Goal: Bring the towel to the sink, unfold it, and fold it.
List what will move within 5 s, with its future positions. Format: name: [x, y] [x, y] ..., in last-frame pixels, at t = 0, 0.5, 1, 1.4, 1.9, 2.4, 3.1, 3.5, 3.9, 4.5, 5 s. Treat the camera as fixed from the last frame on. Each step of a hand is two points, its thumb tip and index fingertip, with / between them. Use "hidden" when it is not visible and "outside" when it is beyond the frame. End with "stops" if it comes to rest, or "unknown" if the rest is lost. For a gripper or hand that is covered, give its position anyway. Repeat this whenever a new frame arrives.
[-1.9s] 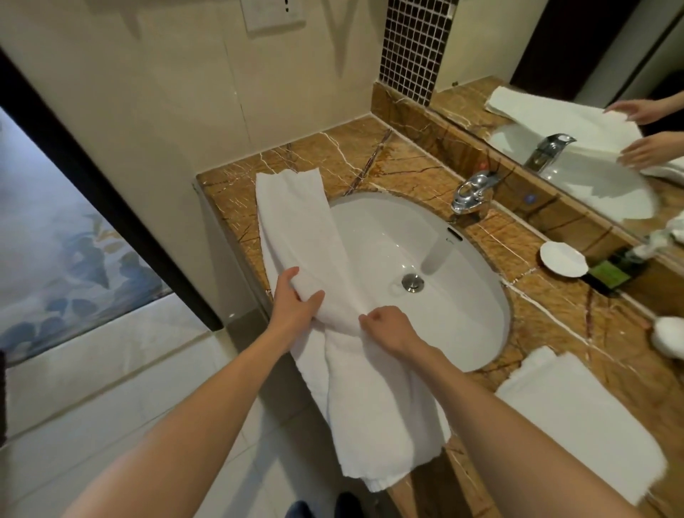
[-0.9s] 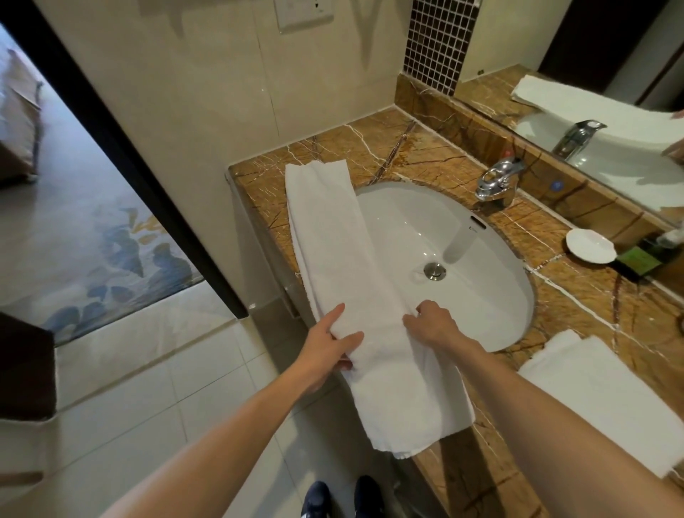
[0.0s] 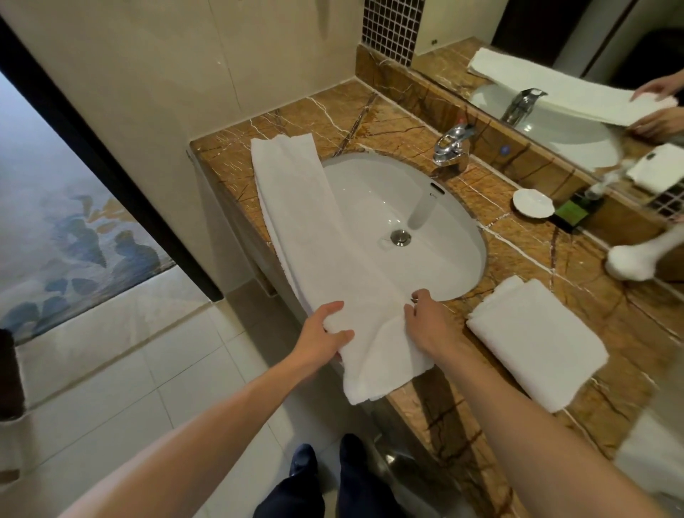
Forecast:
white hand towel: [331, 267] [330, 267] [333, 267] [328, 270] [328, 270] [322, 276] [312, 269] [306, 258] [301, 248] [295, 231] [305, 231]
left hand: [353, 331]/[343, 305] [354, 351]/[349, 324] [340, 307]/[325, 276] [332, 299]/[321, 267] [303, 247]/[293, 228] [285, 189]/[270, 191] [270, 185]/[266, 190] [267, 165]/[250, 165] [252, 156]/[248, 159] [279, 153]/[273, 137] [280, 147]/[276, 133]
right hand: [407, 302]/[414, 297] [402, 310]/[414, 311] [368, 299]/[373, 287] [345, 304]/[350, 276] [325, 248]/[332, 250] [326, 198]/[343, 200] [323, 190]/[327, 204] [312, 184]/[321, 197] [305, 171]/[314, 172] [296, 157]/[302, 151] [285, 148]/[289, 136]

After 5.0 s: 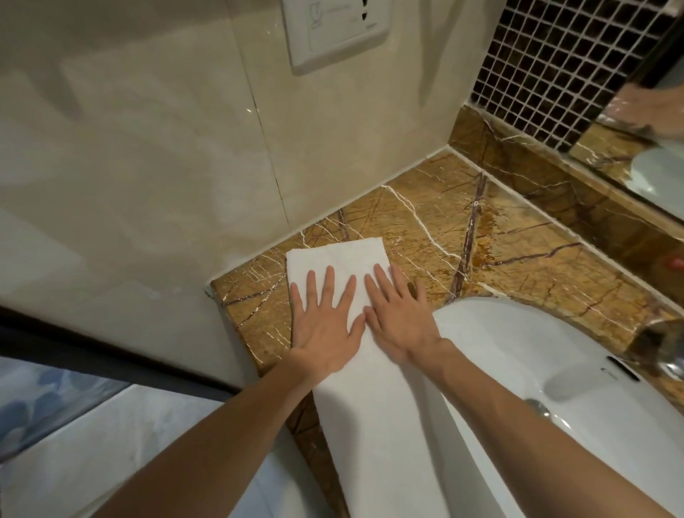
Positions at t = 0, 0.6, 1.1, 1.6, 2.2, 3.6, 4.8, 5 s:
left hand: [360, 309]/[349, 272] [368, 302]/[359, 264] [592, 446]/[586, 391] outside outside unknown
right hand: [366, 303]/[368, 272] [383, 305]/[382, 276] [626, 487]/[640, 422] outside outside outside unknown

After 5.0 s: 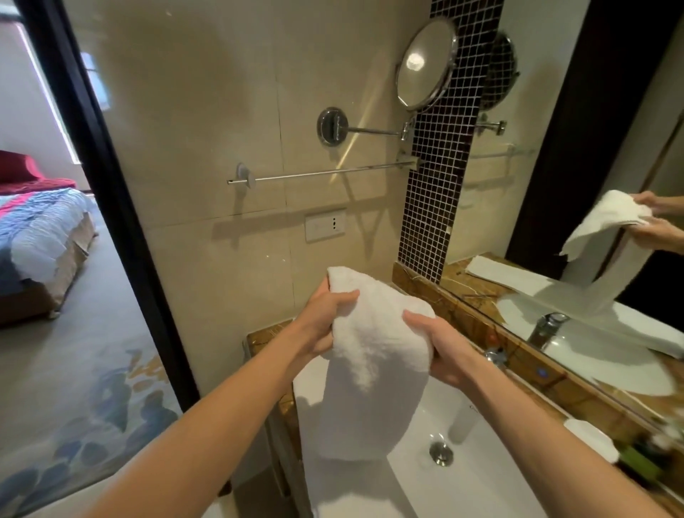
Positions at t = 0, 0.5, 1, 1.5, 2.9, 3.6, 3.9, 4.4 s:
white hand towel with embossed logo: [376, 342] [389, 351] [404, 395] [379, 429] [316, 361] [339, 361] [333, 366] [331, 384]
left hand: [361, 295]/[359, 276] [370, 326]/[375, 281] [380, 359]/[380, 301] [359, 390]/[356, 348] [321, 318]/[331, 300] [313, 276]/[315, 282] [308, 280]/[308, 294] [308, 305]/[311, 304]
right hand: [401, 310]/[387, 309] [408, 317]/[396, 295] [434, 338]/[419, 313] [395, 388]/[391, 351] [325, 346]/[311, 351] [358, 278]/[353, 289] [356, 287]/[359, 305] [345, 312]/[345, 316]

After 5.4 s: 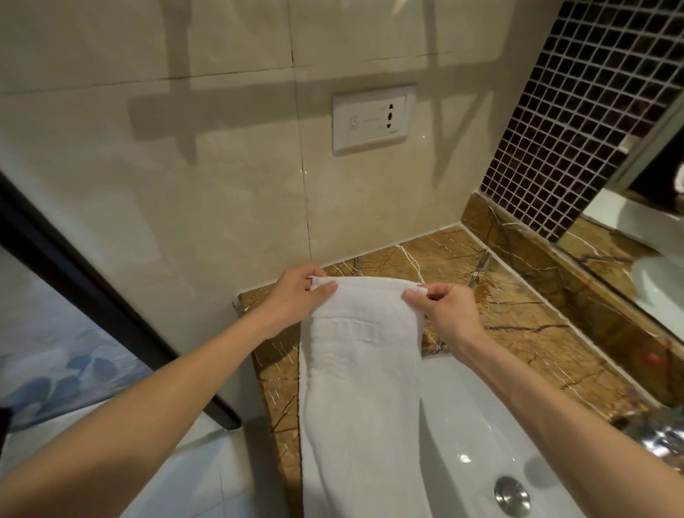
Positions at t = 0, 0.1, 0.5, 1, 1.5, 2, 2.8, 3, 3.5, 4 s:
white hand towel with embossed logo: [363, 438] [363, 433] [357, 417] [358, 421] [360, 429] [360, 429] outside outside outside outside
left hand: [335, 283]/[329, 288] [334, 272]/[328, 275] [321, 264]/[317, 267] [323, 276]/[316, 272] [343, 310]/[339, 283] [345, 313]/[342, 284] [354, 449]/[341, 411] [358, 457]/[326, 434] [369, 455]/[358, 439] outside
right hand: [404, 291]/[406, 298] [399, 282]/[407, 292] [376, 274]/[389, 279] [370, 282]/[380, 282] [351, 302]/[359, 278] [353, 310]/[363, 284] [400, 469]/[406, 453] [414, 488]/[430, 461] [427, 508]/[433, 517] outside

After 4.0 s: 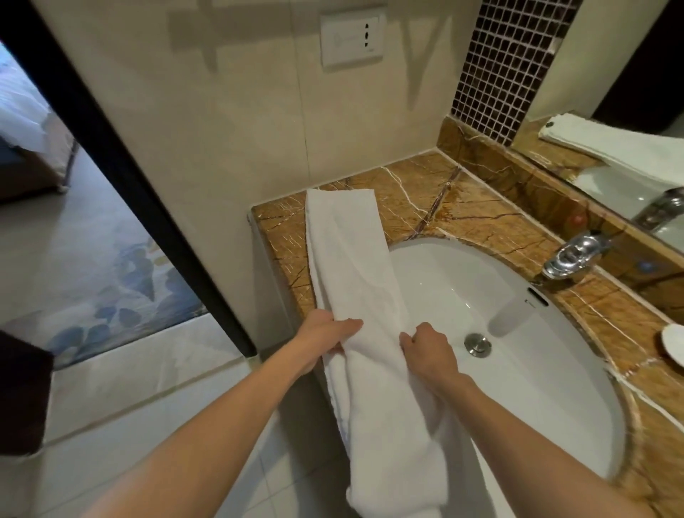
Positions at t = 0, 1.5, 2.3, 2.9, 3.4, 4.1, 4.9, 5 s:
white hand towel with embossed logo: [374, 352] [376, 366] [381, 367] [381, 367] [381, 367] [362, 321] [367, 318] [368, 313]
left hand: [361, 321]/[352, 323] [389, 472]/[379, 453] [427, 496]/[409, 429] [409, 475]/[376, 426] [373, 360]/[349, 328] [337, 301]/[329, 312] [341, 289]/[337, 294] [342, 287]/[342, 291]
right hand: [406, 332]/[417, 341] [463, 430]/[475, 429] [421, 472]/[427, 417] [424, 471]/[430, 417] [408, 380]/[416, 340] [394, 308]/[394, 317] [405, 303]/[410, 303] [404, 301]/[410, 302]

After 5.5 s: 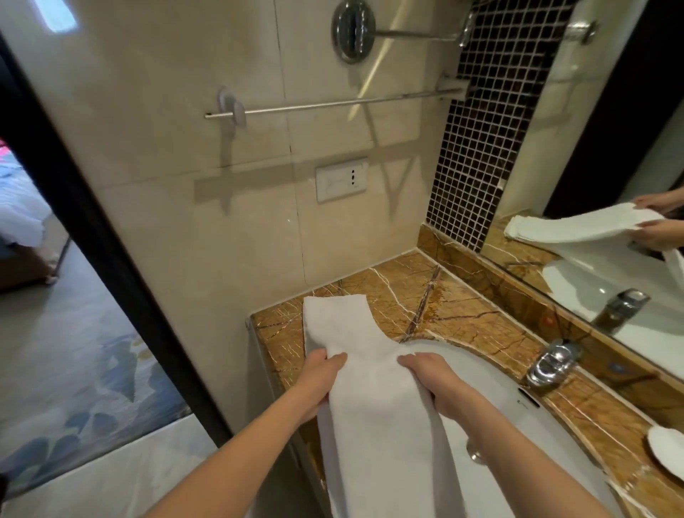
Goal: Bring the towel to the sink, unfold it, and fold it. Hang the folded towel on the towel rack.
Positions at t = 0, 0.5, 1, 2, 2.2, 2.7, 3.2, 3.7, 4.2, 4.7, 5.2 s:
white hand towel with embossed logo: [374, 385] [362, 291] [346, 201] outside outside outside [299, 89] [297, 135] [300, 154] [297, 177] [301, 175]
left hand: [345, 354]/[350, 350] [323, 246]/[335, 247] [281, 149]/[300, 155] outside outside outside [258, 22]/[256, 18] [262, 77]/[249, 77] [269, 92]/[265, 101] [288, 105]/[279, 100] [288, 108]/[278, 106]
right hand: [398, 362]/[397, 371] [402, 244]/[389, 257] [388, 123]/[378, 147] outside outside outside [323, 1]/[319, 22] [329, 69]/[335, 72] [341, 91]/[336, 100] [301, 95]/[305, 116] [305, 99]/[307, 120]

